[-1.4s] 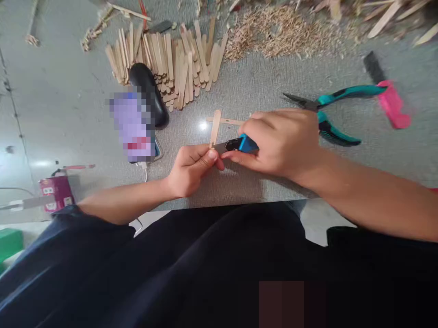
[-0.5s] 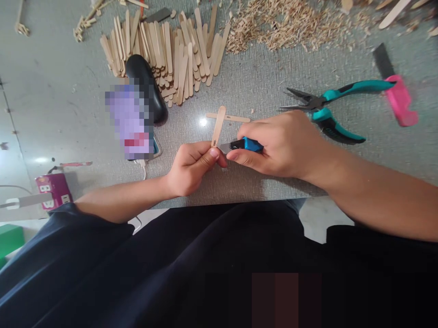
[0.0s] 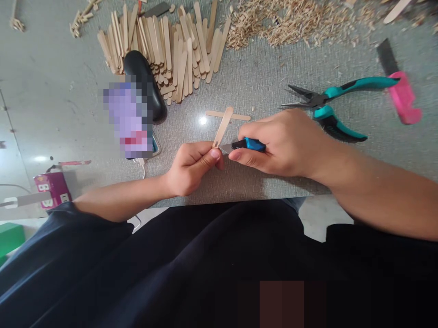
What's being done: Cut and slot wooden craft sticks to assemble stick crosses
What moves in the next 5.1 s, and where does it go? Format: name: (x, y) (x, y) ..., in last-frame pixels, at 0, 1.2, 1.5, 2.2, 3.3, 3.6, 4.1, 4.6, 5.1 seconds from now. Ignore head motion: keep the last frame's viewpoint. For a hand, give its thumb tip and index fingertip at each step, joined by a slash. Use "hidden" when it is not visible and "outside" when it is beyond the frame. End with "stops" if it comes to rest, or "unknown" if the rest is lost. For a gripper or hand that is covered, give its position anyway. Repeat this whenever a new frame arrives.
blue utility knife: (253, 144) (251, 140) (252, 141) (252, 141) (251, 146) (252, 151) (251, 154) (247, 157) (253, 146)
slotted wooden craft stick: (220, 133) (218, 129) (219, 130) (217, 130) (219, 136) (222, 143) (223, 145) (226, 146) (220, 132)
left hand: (228, 151)/(220, 173) (227, 148)/(222, 169) (228, 149)/(222, 170) (229, 149)/(221, 169) (230, 158)/(219, 178) (236, 171)/(217, 183) (242, 173)/(216, 183) (241, 181)/(219, 183) (231, 155)/(224, 166)
right hand: (226, 152)/(248, 151) (219, 151)/(240, 142) (219, 153)/(244, 144) (224, 150)/(243, 147) (222, 155)/(243, 150) (228, 160)/(244, 157) (228, 168)/(245, 159) (222, 171)/(234, 162) (226, 159)/(246, 153)

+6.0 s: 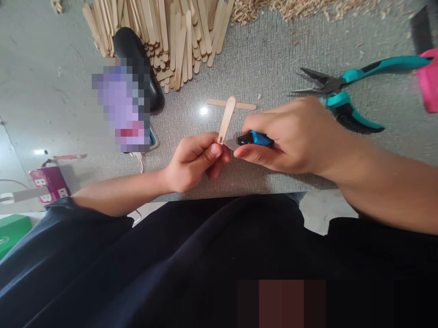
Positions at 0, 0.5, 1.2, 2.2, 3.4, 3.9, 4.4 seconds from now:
blue utility knife: (260, 139) (259, 141) (252, 134) (264, 130) (260, 136) stops
slotted wooden craft stick: (224, 127) (227, 131) (215, 120) (228, 117) (230, 121) (224, 118) (225, 117)
left hand: (231, 148)/(224, 165) (230, 154)/(221, 169) (226, 140)/(218, 162) (228, 140)/(228, 155) (221, 142)/(223, 155) (219, 138)/(223, 154) (221, 138)/(224, 154)
right hand: (234, 154)/(251, 144) (233, 152)/(262, 146) (219, 147)/(242, 134) (226, 141)/(253, 134) (230, 145)/(256, 147) (228, 143)/(250, 144) (224, 143)/(250, 145)

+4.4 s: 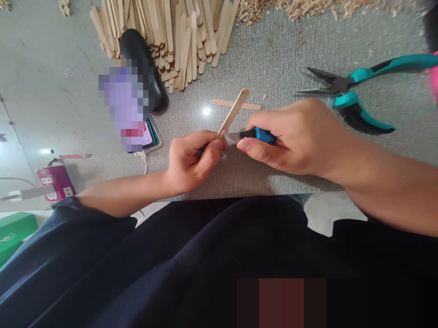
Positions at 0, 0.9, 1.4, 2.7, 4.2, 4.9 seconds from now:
blue utility knife: (264, 136) (265, 139) (263, 144) (263, 156) (267, 151) (260, 148)
slotted wooden craft stick: (230, 118) (234, 121) (238, 129) (248, 143) (259, 136) (257, 131)
left hand: (226, 139)/(229, 154) (227, 143)/(229, 159) (230, 155)/(231, 169) (244, 177)/(231, 184) (234, 160)/(234, 178) (230, 143)/(232, 174)
right hand: (229, 143)/(255, 146) (230, 150)/(259, 147) (240, 158)/(253, 150) (245, 181)/(242, 162) (252, 173)/(244, 161) (241, 170)/(240, 151)

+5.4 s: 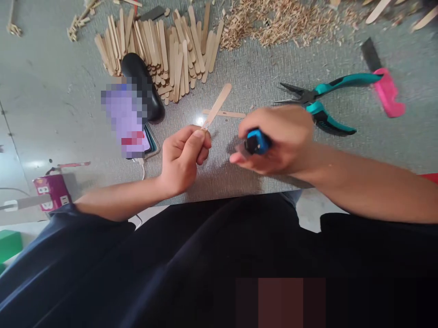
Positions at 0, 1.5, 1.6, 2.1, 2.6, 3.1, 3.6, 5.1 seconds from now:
blue utility knife: (257, 141) hidden (252, 140) (252, 149) (249, 157) (245, 157) hidden (256, 127)
slotted wooden craft stick: (214, 111) (223, 134) (226, 135) (231, 147) (234, 154) (236, 152) (225, 135) (221, 137)
left hand: (208, 122)/(209, 150) (218, 145)/(221, 154) (219, 146)/(222, 155) (218, 153)/(219, 163) (223, 163)/(222, 170) (219, 157)/(220, 169) (212, 144)/(214, 159) (210, 144)/(205, 155)

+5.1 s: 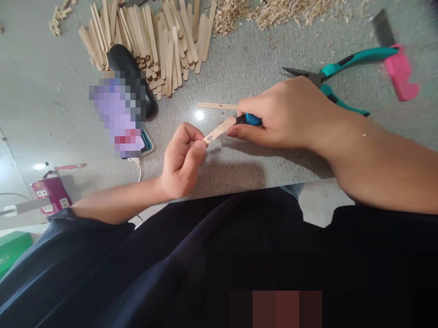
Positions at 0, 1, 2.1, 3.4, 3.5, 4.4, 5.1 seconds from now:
blue utility knife: (253, 119) (267, 67) (250, 70) stops
slotted wooden craft stick: (216, 132) (221, 131) (226, 130) (194, 107) (194, 107) (202, 112) (215, 115)
slotted wooden craft stick: (220, 106) (220, 106) (220, 106) (229, 104) (234, 110) (228, 124) hidden
left hand: (205, 141)/(201, 152) (216, 137)/(206, 146) (219, 140)/(208, 146) (194, 110)/(179, 130) (196, 109)/(181, 130) (203, 113)/(189, 131) (210, 120)/(200, 132)
right hand: (218, 136)/(244, 129) (241, 80)/(249, 41) (215, 143)/(222, 142) (240, 109)/(237, 114) (241, 116)/(234, 122) (230, 135)/(212, 145) (234, 114)/(224, 100)

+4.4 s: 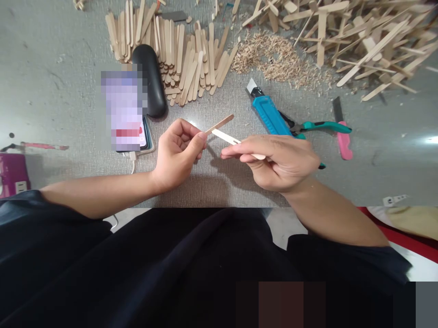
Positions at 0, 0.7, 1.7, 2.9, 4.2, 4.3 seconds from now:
slotted wooden craft stick: (215, 127) (224, 132) (212, 126) (226, 130) (222, 125) (225, 129)
slotted wooden craft stick: (237, 143) hidden (224, 162) (225, 136) stops
left hand: (217, 128)/(196, 140) (219, 135)/(205, 143) (215, 125)/(202, 142) (222, 137)/(212, 152) (223, 132)/(210, 148) (226, 136)/(212, 151)
right hand: (235, 153)/(220, 158) (242, 137)/(236, 122) (230, 154)/(225, 159) (220, 140)/(229, 144) (225, 140)/(233, 138) (224, 141)/(229, 141)

